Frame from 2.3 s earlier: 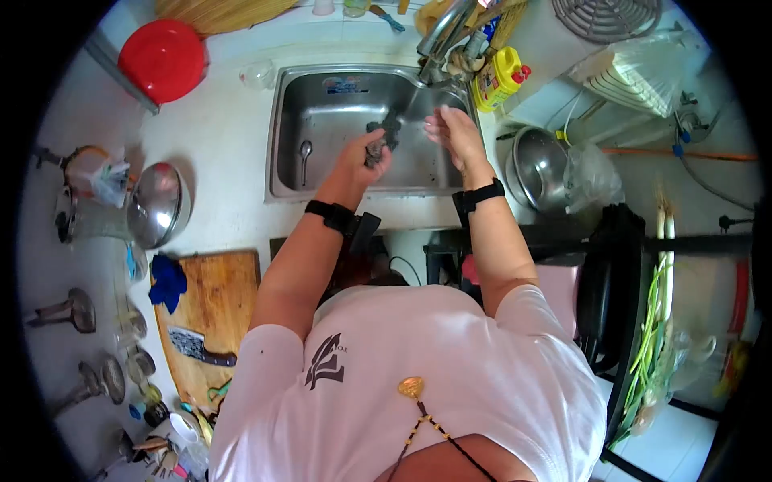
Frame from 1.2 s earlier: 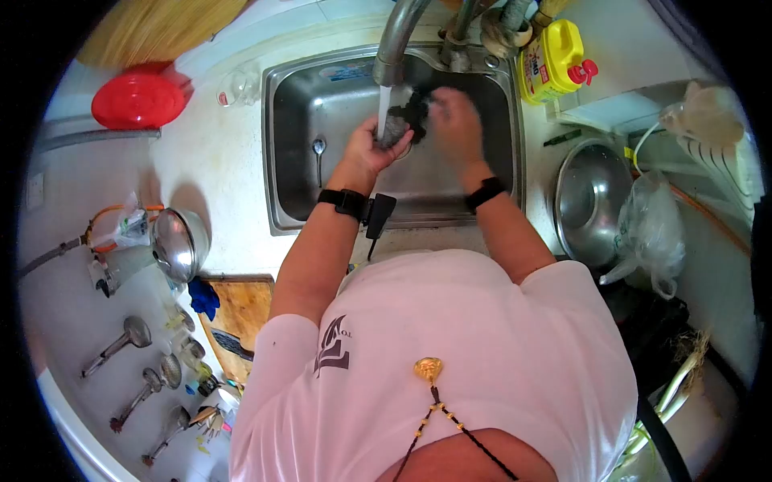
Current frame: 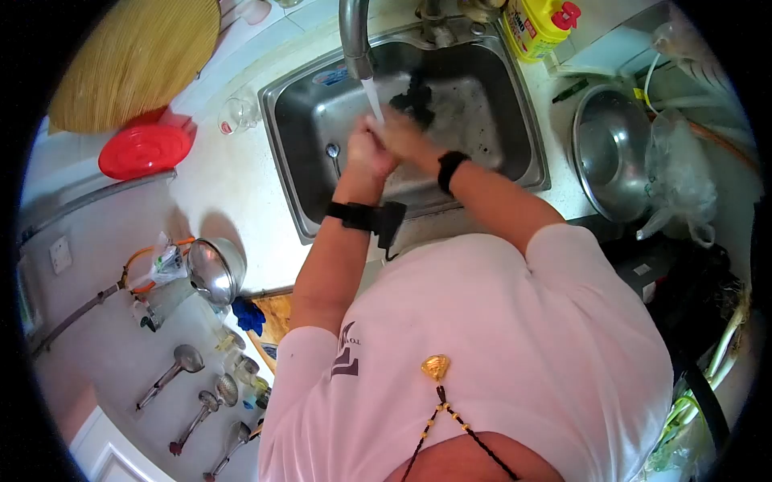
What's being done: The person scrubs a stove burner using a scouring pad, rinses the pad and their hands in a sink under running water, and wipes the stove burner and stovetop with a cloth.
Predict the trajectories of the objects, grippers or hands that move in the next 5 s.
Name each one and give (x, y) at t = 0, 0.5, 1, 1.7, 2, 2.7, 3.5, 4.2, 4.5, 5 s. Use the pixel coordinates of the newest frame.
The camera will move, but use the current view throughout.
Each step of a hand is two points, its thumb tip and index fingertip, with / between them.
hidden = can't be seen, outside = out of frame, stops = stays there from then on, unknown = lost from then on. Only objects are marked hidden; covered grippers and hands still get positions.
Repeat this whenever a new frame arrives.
left hand: (361, 117)/(384, 107) (361, 119)/(375, 111) (379, 113)/(384, 113) (369, 120)/(373, 118) (356, 118)/(363, 118) (376, 136)/(376, 134) (356, 131)/(361, 131) (350, 123)/(355, 119) (353, 121)/(355, 116) (369, 126)/(397, 117)
right hand: (363, 123)/(363, 119) (378, 119)/(381, 108) (394, 106)/(385, 112) (395, 121)/(392, 117) (400, 121)/(395, 115) (399, 116)/(397, 108) (405, 112)/(405, 116) (399, 102)/(397, 102) (398, 103)/(394, 100) (377, 127)/(384, 125)

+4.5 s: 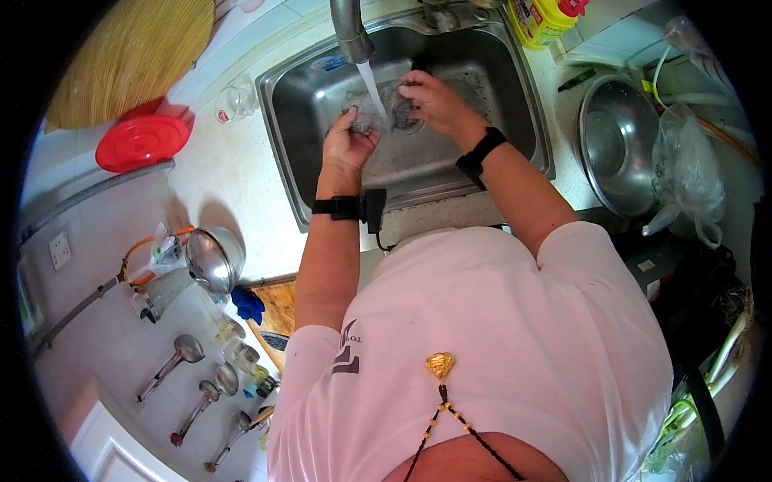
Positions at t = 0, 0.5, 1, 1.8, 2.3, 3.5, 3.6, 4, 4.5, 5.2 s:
thin gray mesh dishcloth: (380, 108) hidden hidden (401, 110) (397, 123) (373, 151) (373, 151) (373, 151) hidden hidden
dark steel wool scourer: (418, 79) (418, 79) (418, 79) (418, 79) (418, 79) (385, 84) (381, 80) (386, 153) (372, 262) (380, 472)
left hand: (352, 106)/(353, 102) (368, 112)/(397, 102) (350, 107)/(373, 97) (375, 92)/(394, 88) (399, 99)/(396, 94) (332, 153)/(344, 160) (329, 160)/(346, 165) (317, 180)/(341, 171) (329, 195)/(351, 181) (410, 465)/(403, 458)
right hand: (398, 88)/(394, 85) (376, 112)/(383, 110) (360, 126)/(355, 109) (411, 82)/(417, 70) (463, 26)/(472, 28) (410, 95)/(410, 78) (408, 90)/(413, 74) (421, 120)/(427, 101) (414, 135)/(415, 131) (378, 453)/(364, 448)

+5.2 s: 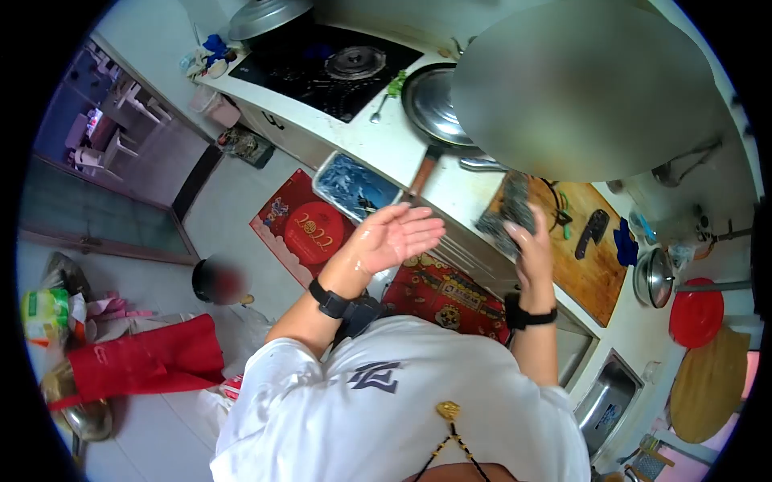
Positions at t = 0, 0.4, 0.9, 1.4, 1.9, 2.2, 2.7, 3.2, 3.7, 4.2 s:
dark steel wool scourer: (510, 212) (322, 113) (327, 71) (306, 67) (299, 53) (310, 45) (305, 46) (349, 35) (374, 41) (310, 40)
left hand: (403, 202)/(429, 211) (277, 151)/(297, 154) (280, 104)/(291, 109) (293, 87)/(295, 82) stops
right hand: (507, 225)/(519, 203) (320, 124)/(343, 114) (333, 84)/(348, 76) (328, 96)/(331, 82) (315, 79)/(321, 74) (320, 64)/(326, 61) (316, 67)/(323, 67) (354, 40)/(364, 40) (380, 41)/(389, 45) (317, 49)/(323, 50)

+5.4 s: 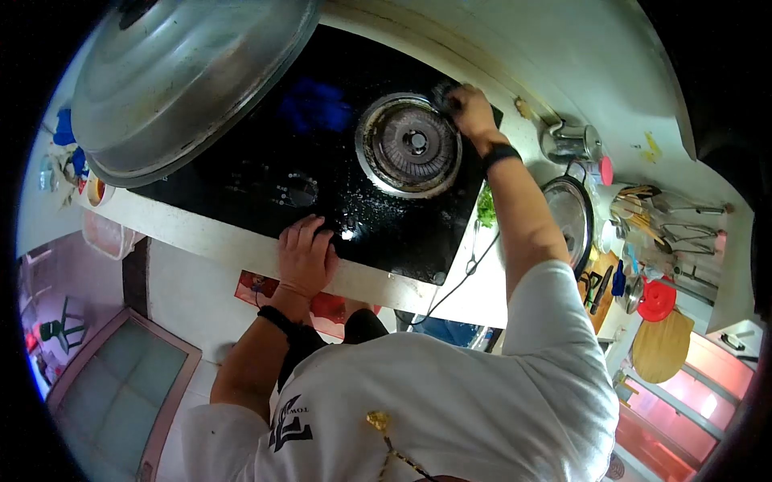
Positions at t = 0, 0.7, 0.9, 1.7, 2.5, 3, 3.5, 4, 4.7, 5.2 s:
dark steel wool scourer: (445, 96) (444, 190) (470, 157) (478, 163) (447, 181) (455, 172) (447, 184) (450, 177) (455, 154) (458, 170)
right hand: (452, 110)/(445, 96) (444, 199)/(451, 188) (470, 163)/(473, 155) (480, 167)/(491, 157) (448, 197)/(450, 185) (453, 180)/(459, 164) (449, 186)/(455, 179) (458, 167)/(463, 157) (462, 146)/(463, 141) (460, 153)/(463, 149)

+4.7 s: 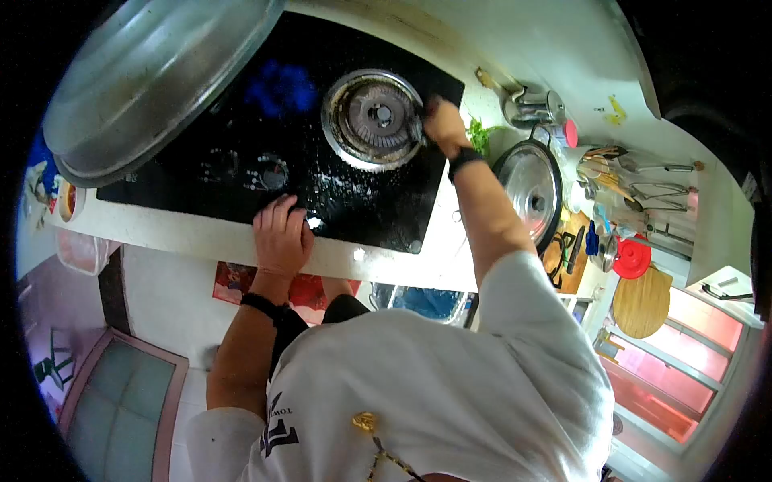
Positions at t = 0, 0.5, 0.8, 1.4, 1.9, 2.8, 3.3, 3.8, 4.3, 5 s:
dark steel wool scourer: (420, 125) (424, 140) (416, 106) (429, 120) (406, 89) (374, 71) (404, 158) (419, 129) (416, 120) (395, 165)
right hand: (426, 117)/(427, 112) (424, 124)/(427, 120) (417, 95)/(415, 89) (421, 106)/(422, 97) (399, 81)/(405, 74) (376, 72)/(380, 65) (417, 145)/(416, 141) (426, 114)/(430, 107) (420, 100)/(422, 95) (407, 152)/(407, 146)

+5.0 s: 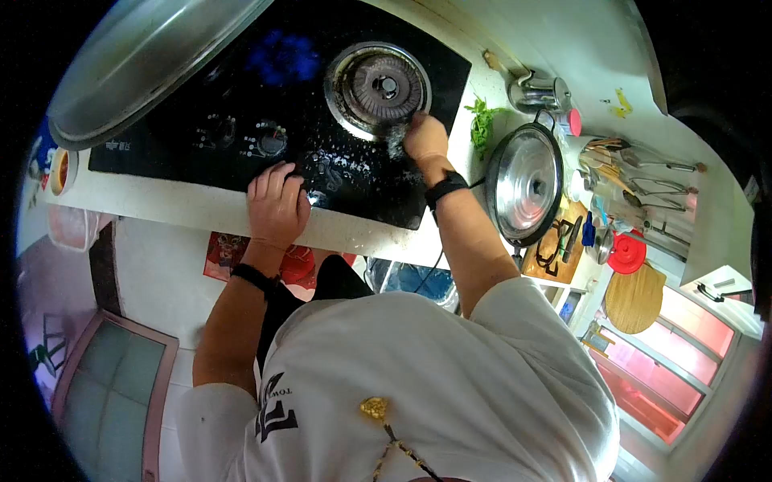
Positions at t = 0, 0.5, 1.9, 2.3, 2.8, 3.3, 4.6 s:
dark steel wool scourer: (397, 139) (406, 133) (422, 91) (408, 137) (389, 142) (376, 152) (366, 151)
right hand: (411, 126)/(410, 120) (413, 122)/(415, 117) (428, 74)/(424, 69) (421, 119)/(430, 114) (393, 155)/(404, 136) (386, 162)/(387, 141) (381, 163)/(376, 146)

